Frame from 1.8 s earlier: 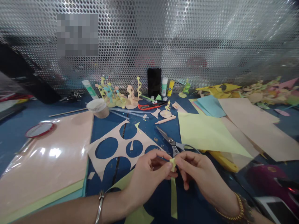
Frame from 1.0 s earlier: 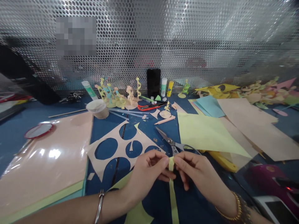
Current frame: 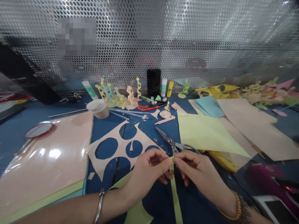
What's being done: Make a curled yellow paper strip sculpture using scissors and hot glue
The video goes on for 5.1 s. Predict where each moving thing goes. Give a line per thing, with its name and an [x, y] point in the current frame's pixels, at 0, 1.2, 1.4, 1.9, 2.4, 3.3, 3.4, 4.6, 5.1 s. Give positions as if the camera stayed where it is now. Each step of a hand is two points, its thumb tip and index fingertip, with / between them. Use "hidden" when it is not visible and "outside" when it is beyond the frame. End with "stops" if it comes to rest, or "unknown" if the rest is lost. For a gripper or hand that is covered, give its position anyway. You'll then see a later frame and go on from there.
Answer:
narrow yellow paper strip: [173, 179] [173, 164] [174, 164] [186, 154] [174, 176] [174, 179] [173, 179] [164, 156] [166, 157]
left hand: [172, 158]/[169, 163] [171, 164]/[170, 162] [173, 169]/[172, 157] [169, 160]/[166, 154] [170, 164]/[166, 154] [169, 162]/[170, 168] [170, 163]/[170, 168] [172, 160]/[171, 167] [173, 161]/[171, 169]
right hand: [173, 158]/[171, 165] [181, 163]/[177, 167] [184, 161]/[179, 164] [212, 152]/[215, 143] [181, 169]/[172, 174] [175, 169]/[174, 172] [175, 169]/[173, 172] [172, 167]/[172, 165] [171, 167]/[172, 166]

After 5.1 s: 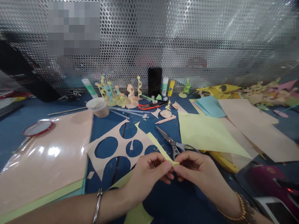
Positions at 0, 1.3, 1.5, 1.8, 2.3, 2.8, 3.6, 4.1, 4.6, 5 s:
narrow yellow paper strip: [166, 157] [175, 159] [172, 160] [171, 164] [171, 162] [171, 161] [175, 166] [169, 167] [166, 160] [166, 159]
left hand: [174, 161]/[172, 170] [172, 163]/[175, 167] [169, 157]/[170, 167] [169, 162]/[173, 166] [172, 164]/[171, 164] [172, 164]/[171, 159] [171, 159]/[171, 164] [175, 161]/[173, 166] [175, 168]/[172, 159] [172, 158]/[171, 162]
right hand: [172, 167]/[173, 166] [174, 166]/[178, 162] [181, 158]/[178, 152] [173, 165]/[173, 170] [172, 164]/[172, 168] [172, 164]/[172, 170] [175, 161]/[176, 174] [171, 166]/[175, 170] [173, 163]/[177, 168] [173, 161]/[174, 166]

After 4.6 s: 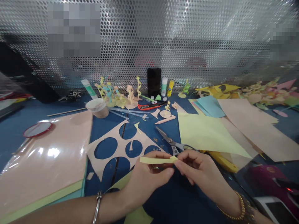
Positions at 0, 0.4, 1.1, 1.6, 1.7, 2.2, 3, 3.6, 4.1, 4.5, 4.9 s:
narrow yellow paper strip: [166, 161] [166, 159] [167, 156] [171, 160] [169, 157] [175, 157] [174, 157] [174, 159] [174, 159] [172, 163] [172, 161]
left hand: [174, 169]/[172, 159] [171, 158]/[171, 162] [167, 158]/[153, 165] [184, 220]/[194, 203] [175, 195]/[186, 179] [169, 161]/[174, 154] [170, 160]/[171, 150] [172, 163]/[173, 160] [169, 160]/[170, 159] [171, 165]/[172, 158] [172, 165]/[173, 160]
right hand: [172, 163]/[176, 168] [173, 161]/[173, 166] [175, 158]/[178, 165] [176, 157]/[180, 164] [177, 157]/[179, 164] [177, 159]/[179, 166] [169, 165]/[176, 172] [171, 163]/[176, 170] [179, 158]/[180, 146] [172, 163]/[175, 169] [171, 161]/[175, 167]

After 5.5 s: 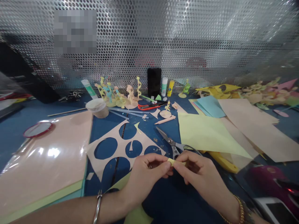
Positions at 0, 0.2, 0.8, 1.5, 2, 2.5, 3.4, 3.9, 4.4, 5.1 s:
narrow yellow paper strip: [171, 162] [173, 161] [178, 169] [171, 165] [173, 161] [173, 163] [170, 164] [172, 164] stops
left hand: [171, 162]/[172, 164] [169, 160]/[170, 162] [171, 163]/[172, 166] [165, 157]/[174, 159] [172, 163]/[172, 163] [175, 167]/[174, 158] [174, 166]/[171, 164] [172, 162]/[172, 166] [170, 159]/[171, 165] [172, 159]/[171, 168]

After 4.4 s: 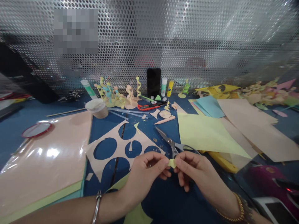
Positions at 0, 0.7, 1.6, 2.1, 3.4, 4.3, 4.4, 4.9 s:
left hand: [169, 159]/[170, 165] [171, 159]/[170, 168] [173, 164]/[170, 163] [171, 161]/[169, 167] [173, 164]/[170, 167] [168, 157]/[171, 162] [167, 158]/[171, 157] [172, 164]/[172, 159]
right hand: [172, 158]/[175, 168] [172, 159]/[175, 171] [173, 158]/[174, 167] [172, 159]/[171, 164] [170, 160]/[169, 163] [171, 159]/[173, 168] stops

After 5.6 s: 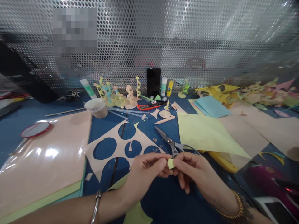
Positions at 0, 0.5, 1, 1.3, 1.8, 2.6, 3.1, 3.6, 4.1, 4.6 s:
left hand: [169, 161]/[173, 158] [171, 165]/[172, 160] [169, 167]/[174, 164] [168, 166]/[173, 162] [171, 163]/[172, 159] [171, 166]/[170, 161] [172, 166]/[168, 164] [170, 163]/[171, 161] [171, 162]/[172, 157] [170, 162]/[172, 158]
right hand: [171, 159]/[174, 171] [171, 159]/[172, 170] [170, 171]/[171, 173] [169, 169]/[171, 175] [171, 166]/[173, 174] [175, 158]/[173, 174] [170, 169]/[171, 170] [171, 160]/[174, 167] stops

